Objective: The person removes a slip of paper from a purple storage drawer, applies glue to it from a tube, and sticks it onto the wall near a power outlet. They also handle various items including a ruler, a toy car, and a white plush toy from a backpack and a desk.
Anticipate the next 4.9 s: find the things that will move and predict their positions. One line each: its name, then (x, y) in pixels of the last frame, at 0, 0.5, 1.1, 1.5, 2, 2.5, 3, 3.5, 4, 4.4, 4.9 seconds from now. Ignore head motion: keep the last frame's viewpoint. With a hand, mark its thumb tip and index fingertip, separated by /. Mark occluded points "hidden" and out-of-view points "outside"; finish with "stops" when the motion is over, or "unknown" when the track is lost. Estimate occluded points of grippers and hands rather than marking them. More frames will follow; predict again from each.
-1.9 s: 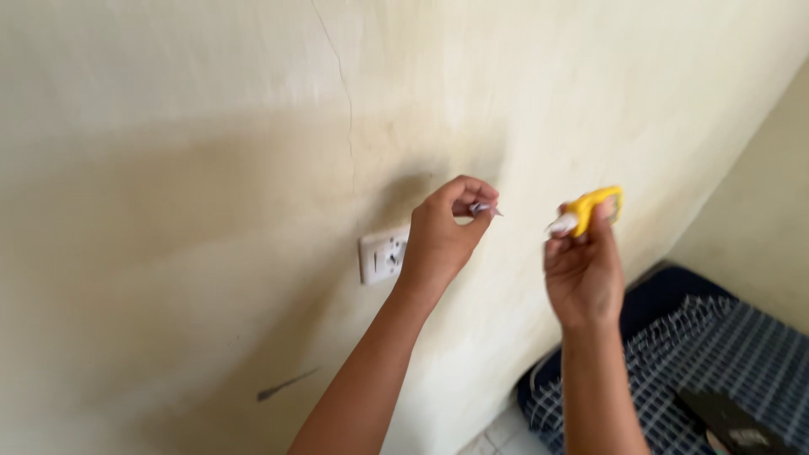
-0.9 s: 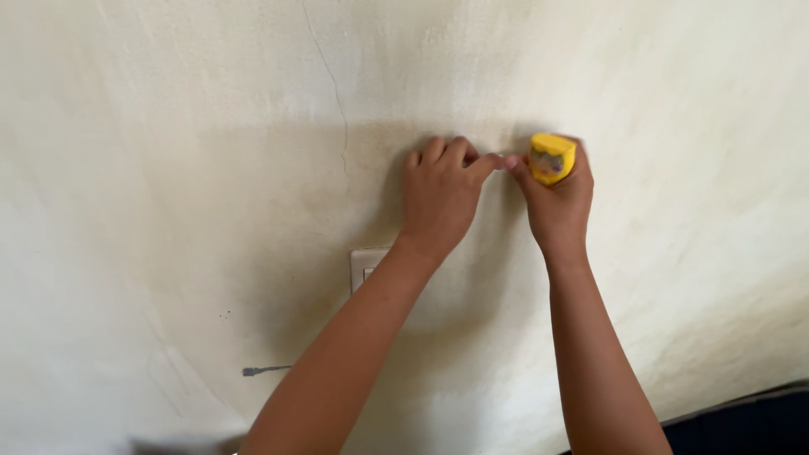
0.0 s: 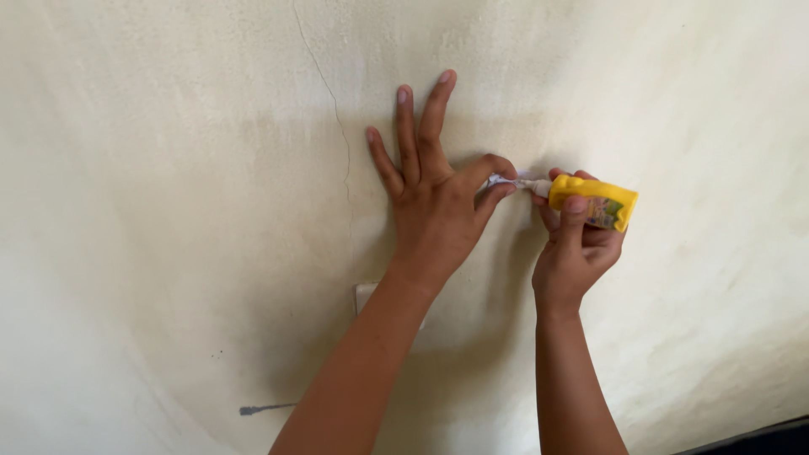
yellow squeeze tube with white nozzle: (587, 201) (569, 212) (566, 214) (564, 212) (565, 214) (567, 215) (574, 217) stops
left hand: (515, 188)/(501, 180) (510, 182)/(498, 177) (507, 180)/(495, 178) (505, 183)/(494, 181) (505, 180)/(493, 178) (504, 181)/(493, 178) (503, 182)/(492, 176) (504, 175)/(492, 177) (503, 174)/(493, 174) (507, 177)/(494, 177) (507, 180)/(494, 178)
right hand: (582, 196)/(581, 177) (550, 204)/(565, 190) (548, 204)/(566, 193) (548, 203)/(567, 194) (546, 205)/(568, 197) (545, 202)/(569, 196) (555, 209)/(576, 202) (556, 211)/(576, 207) (561, 211)/(578, 206) (568, 206)/(582, 206) (557, 210)/(578, 200)

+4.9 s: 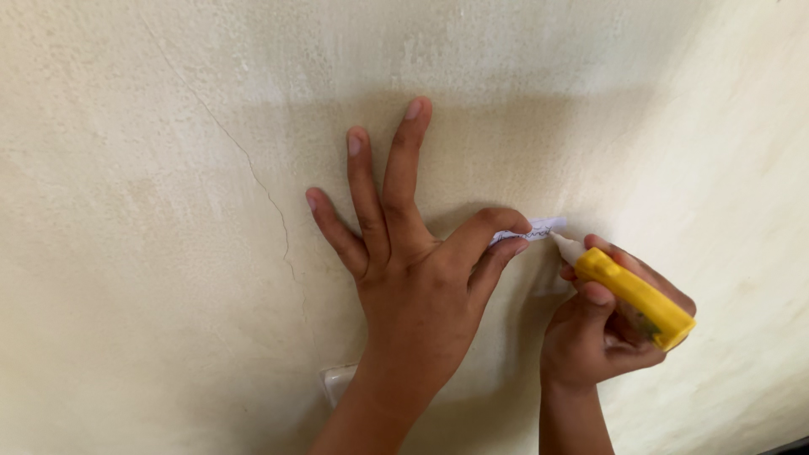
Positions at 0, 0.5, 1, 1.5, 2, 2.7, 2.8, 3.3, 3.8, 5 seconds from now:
yellow squeeze tube with white nozzle: (629, 292) (727, 279) (641, 290) (614, 280) (607, 281) (605, 284) (604, 286) (598, 289) (597, 288) (614, 284)
left hand: (528, 241)/(509, 239) (521, 237)/(501, 235) (525, 233)/(510, 232) (512, 232)/(512, 232) (511, 231)/(512, 228) (505, 226)/(509, 229) (506, 227)/(510, 233) (497, 224)/(512, 230) (503, 223)/(512, 230) (507, 228)/(512, 230)
right hand: (602, 279)/(628, 254) (722, 293)/(732, 258) (633, 308)/(630, 263) (600, 290)/(625, 251) (590, 286)/(613, 253) (588, 283)/(609, 253) (586, 285)/(611, 255) (579, 279)/(607, 260) (584, 288)/(605, 260) (597, 288)/(625, 256)

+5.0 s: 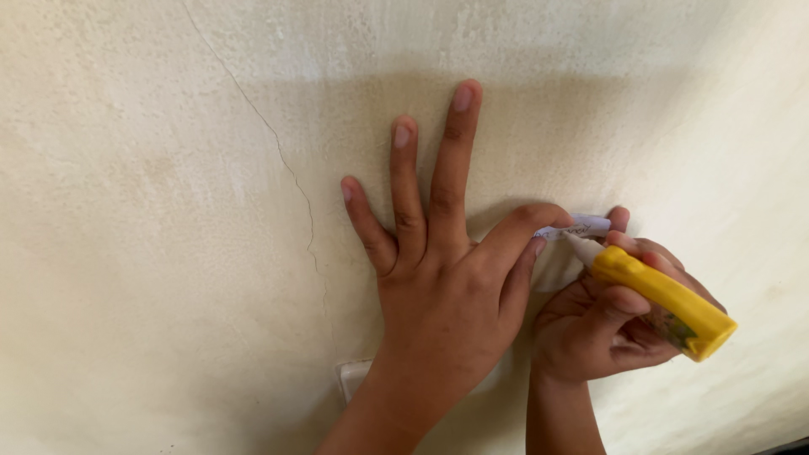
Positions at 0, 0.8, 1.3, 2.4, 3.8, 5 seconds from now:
yellow squeeze tube with white nozzle: (659, 297) outside (747, 453) outside (649, 311) (646, 316)
small white paper slip: (574, 226) (572, 240) (603, 277) (584, 263) (571, 242) (573, 243)
left hand: (545, 231)/(550, 232) (536, 242)/(522, 244) (567, 270)/(553, 268) (546, 261)/(534, 266) (537, 237)/(538, 252) (539, 237)/(544, 253)
right hand: (641, 301)/(670, 266) outside outside/(767, 365) outside (629, 315)/(665, 287) (621, 323)/(663, 292)

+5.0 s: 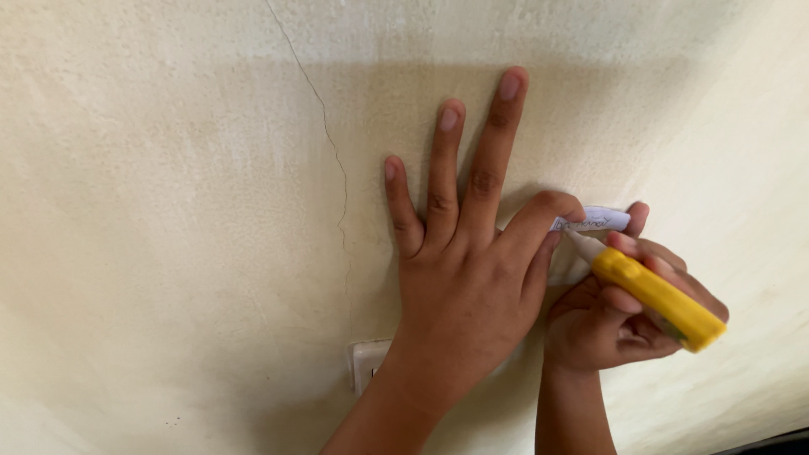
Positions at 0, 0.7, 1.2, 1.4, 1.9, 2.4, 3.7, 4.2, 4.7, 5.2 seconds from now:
yellow squeeze tube with white nozzle: (654, 292) (664, 293) (681, 293) (680, 293) (683, 290) (706, 296) (701, 359) outside outside (684, 292)
small white paper slip: (590, 220) (596, 220) (597, 221) (596, 221) (595, 220) (597, 223) (613, 239) (610, 235) (600, 227) (602, 235)
left hand: (558, 214)/(561, 229) (564, 220)/(565, 229) (559, 224)/(565, 230) (556, 226)/(563, 229) (553, 225)/(564, 227) (556, 228)/(564, 227) (572, 241)/(570, 235) (574, 233)/(564, 238) (553, 237)/(548, 237) (566, 241)/(561, 242)
right hand: (631, 297)/(670, 272) (645, 284)/(679, 269) (662, 297)/(693, 271) (668, 296)/(699, 269) (668, 292)/(700, 269) (694, 303)/(715, 273) (794, 331)/(744, 287) outside outside (691, 323)/(695, 276)

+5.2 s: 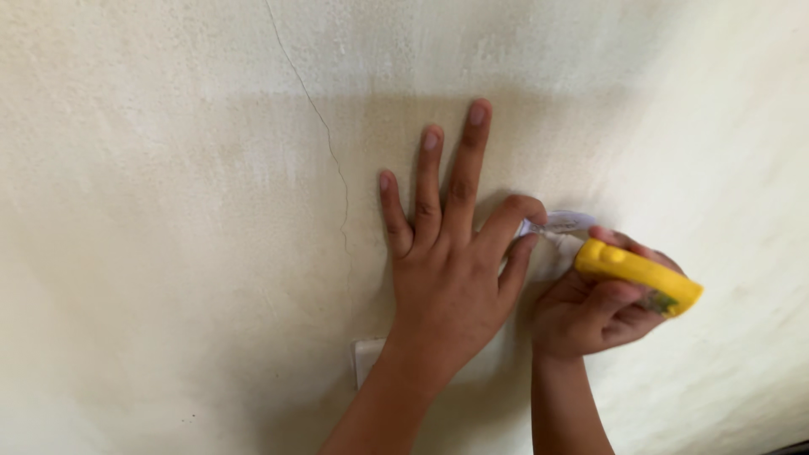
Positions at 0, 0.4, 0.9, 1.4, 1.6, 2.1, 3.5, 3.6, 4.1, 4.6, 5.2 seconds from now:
yellow squeeze tube with white nozzle: (633, 273) (619, 271) (609, 279) (610, 279) (612, 279) (616, 280) (624, 343) (533, 383) outside hidden hidden
small white paper slip: (556, 224) (560, 217) (562, 219) (562, 218) (564, 218) (564, 219) (504, 317) (429, 385) outside hidden hidden
left hand: (528, 230)/(524, 231) (529, 220)/(532, 219) (532, 221)/(531, 220) (529, 219)/(532, 218) (530, 219)/(533, 219) (532, 220)/(535, 219) (478, 348)/(460, 367) (421, 430)/(407, 441) outside unknown
right hand: (637, 297)/(645, 260) (607, 291)/(631, 257) (597, 291)/(629, 264) (598, 288)/(622, 263) (600, 286)/(624, 262) (601, 291)/(627, 265) (652, 332)/(627, 314) (529, 370)/(516, 351) outside unknown

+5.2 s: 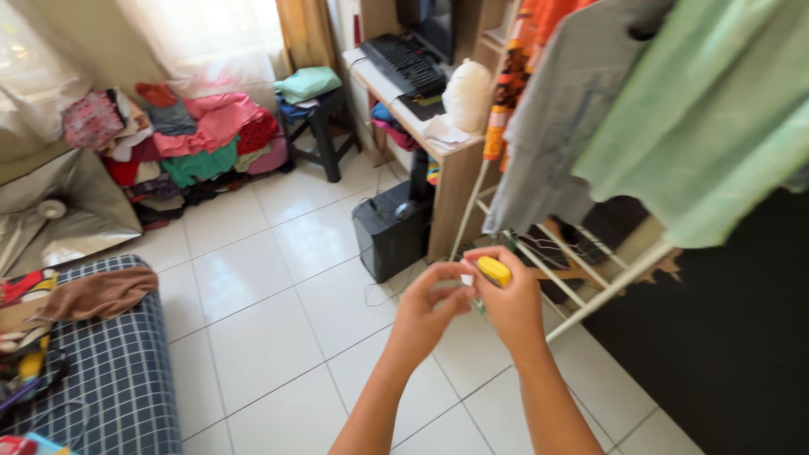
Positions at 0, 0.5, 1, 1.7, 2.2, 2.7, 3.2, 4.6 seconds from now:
yellow squeeze tube with white nozzle: (492, 273) (382, 245) (416, 176) (442, 97) (469, 94) (474, 80) (454, 85) (454, 85)
small white paper slip: (466, 279) (355, 222) (393, 154) (423, 85) (437, 81) (449, 78) (458, 75) (456, 85)
left hand: (471, 290)/(472, 269) (348, 233)/(355, 229) (388, 158)/(386, 161) (429, 80)/(432, 76) (444, 63)/(450, 57) (451, 70)/(457, 75) (445, 79)/(450, 91) (453, 83)/(455, 73)
right hand: (471, 266)/(472, 260) (368, 217)/(363, 212) (402, 157)/(401, 162) (441, 80)/(440, 83) (468, 85)/(472, 83) (487, 69)/(482, 69) (459, 83)/(458, 78) (466, 68)/(475, 67)

